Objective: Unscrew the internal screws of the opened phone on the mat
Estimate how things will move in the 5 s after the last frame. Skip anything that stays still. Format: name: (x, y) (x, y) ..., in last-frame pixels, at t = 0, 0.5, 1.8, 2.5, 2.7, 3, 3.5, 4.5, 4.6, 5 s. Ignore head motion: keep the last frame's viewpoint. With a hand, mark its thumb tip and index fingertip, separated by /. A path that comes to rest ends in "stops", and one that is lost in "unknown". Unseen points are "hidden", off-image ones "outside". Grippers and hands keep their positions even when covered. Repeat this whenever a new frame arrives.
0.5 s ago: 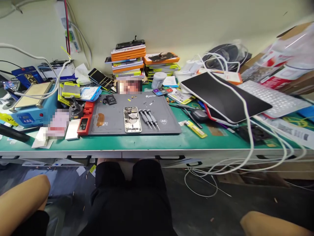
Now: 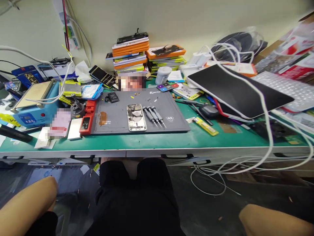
gray precision screwdriver: (158, 116) (158, 116) (158, 116) (163, 112) (162, 105) (162, 101) (153, 106) (135, 105) (136, 105) (132, 107)

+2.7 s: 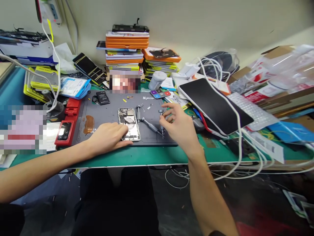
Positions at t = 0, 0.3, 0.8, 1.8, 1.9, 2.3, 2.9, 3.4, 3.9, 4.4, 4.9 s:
gray precision screwdriver: (138, 115) (138, 115) (138, 115) (138, 115) (138, 115) (138, 115) (138, 115) (138, 115) (138, 115) (138, 110) (151, 122)
gray precision screwdriver: (161, 122) (169, 123) (156, 125) (139, 126) (139, 125) (133, 127) (172, 123) (154, 125) hidden hidden hidden
left hand: (132, 144)/(121, 136) (132, 141)/(121, 137) (132, 144)/(122, 136) (127, 132)/(124, 132) (127, 132)/(124, 132) (128, 134)/(124, 135) stops
right hand: (161, 118)/(162, 108) (174, 118)/(177, 107) (152, 128)/(160, 116) (137, 132)/(146, 117) (138, 131)/(146, 117) (133, 134)/(138, 119) (166, 125)/(188, 111) (156, 123)/(157, 122) (145, 112)/(144, 117) (138, 112)/(141, 112) (147, 127)/(162, 112)

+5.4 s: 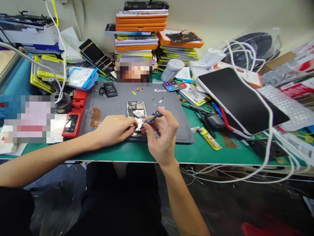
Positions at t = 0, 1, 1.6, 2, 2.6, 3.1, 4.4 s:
gray precision screwdriver: (152, 119) (149, 120) (150, 120) (172, 119) (164, 120) (162, 121) (158, 127)
left hand: (133, 127)/(133, 128) (133, 128)/(133, 129) (136, 131)/(135, 128) (136, 130)/(134, 130) (135, 128)/(129, 130) (135, 129)/(129, 131) (138, 131)/(137, 131)
right hand: (144, 127)/(159, 109) (148, 129)/(156, 112) (142, 129)/(159, 112) (158, 125)/(183, 107) (156, 126)/(176, 108) (152, 127)/(171, 110) (148, 134)/(168, 120)

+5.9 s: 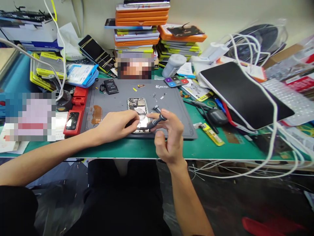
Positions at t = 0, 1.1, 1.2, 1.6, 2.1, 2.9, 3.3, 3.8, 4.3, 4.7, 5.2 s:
gray precision screwdriver: (155, 122) (164, 121) (164, 122) (170, 117) (169, 119) (163, 121) (160, 123) (163, 121) (171, 120) (170, 120) (189, 119)
left hand: (137, 123)/(134, 125) (140, 127)/(139, 128) (139, 127)/(138, 128) (138, 124)/(138, 124) (139, 127)/(138, 127) (140, 126)/(138, 127) (140, 126)/(138, 126) (140, 125)/(137, 126) (141, 127)/(140, 127) (144, 127)/(144, 127) (145, 128)/(144, 127)
right hand: (154, 131)/(162, 112) (150, 129)/(176, 114) (153, 129)/(180, 113) (160, 125)/(178, 106) (160, 125)/(178, 107) (158, 128)/(172, 110) (158, 128)/(168, 113) (164, 128)/(176, 110) (158, 126)/(182, 110) (155, 127)/(182, 113) (173, 121)/(206, 108)

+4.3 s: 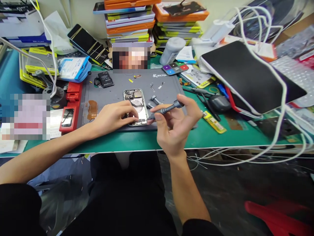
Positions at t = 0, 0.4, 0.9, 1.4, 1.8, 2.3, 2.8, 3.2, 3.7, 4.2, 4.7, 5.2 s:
gray precision screwdriver: (166, 109) (165, 110) (185, 107) (182, 106) (182, 106) (173, 104) (166, 105) stops
small black phone component: hidden hidden hidden hidden (139, 121) (125, 105) (101, 105) (102, 105) (102, 105) (103, 105) (103, 105) hidden
left hand: (137, 119)/(136, 119) (140, 120)/(140, 120) (142, 120)/(141, 120) (140, 121)/(140, 119) (140, 122)/(142, 121) (119, 102)/(121, 103) (97, 101)/(98, 102) (99, 102)/(99, 103) (99, 99)/(98, 104) (104, 107)/(102, 104) (105, 101)/(103, 98) (128, 107)/(123, 109)
right hand: (154, 117)/(176, 98) (151, 119)/(177, 101) (169, 111)/(202, 94) (167, 111)/(197, 92) (169, 110)/(197, 92) (163, 109)/(183, 90) (158, 111)/(171, 92) (158, 111)/(171, 91) (158, 111)/(171, 91) (158, 112)/(171, 91) (157, 111)/(170, 90) (157, 111)/(177, 88)

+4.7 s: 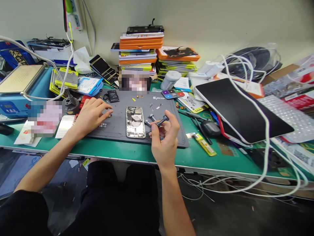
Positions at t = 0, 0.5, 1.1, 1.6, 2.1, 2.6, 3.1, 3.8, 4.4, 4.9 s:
gray precision screwdriver: (161, 122) (162, 121) (152, 121) (149, 114) (171, 116) hidden hidden hidden (152, 117) (152, 117)
gray precision screwdriver: (153, 119) (153, 119) (153, 119) (153, 119) (153, 119) (152, 120) (154, 114) (143, 115) (146, 126) (146, 126)
left hand: (111, 112)/(110, 110) (130, 120)/(126, 121) (128, 122)/(124, 122) (127, 121)/(124, 121) stops
right hand: (153, 127)/(165, 112) (153, 127)/(169, 111) (143, 126)/(156, 110) (142, 118)/(157, 102) (166, 120)/(170, 111) (157, 121)/(159, 120) (154, 113)/(158, 112) (144, 115)/(153, 105) (155, 117)/(159, 109) (148, 122)/(153, 129)

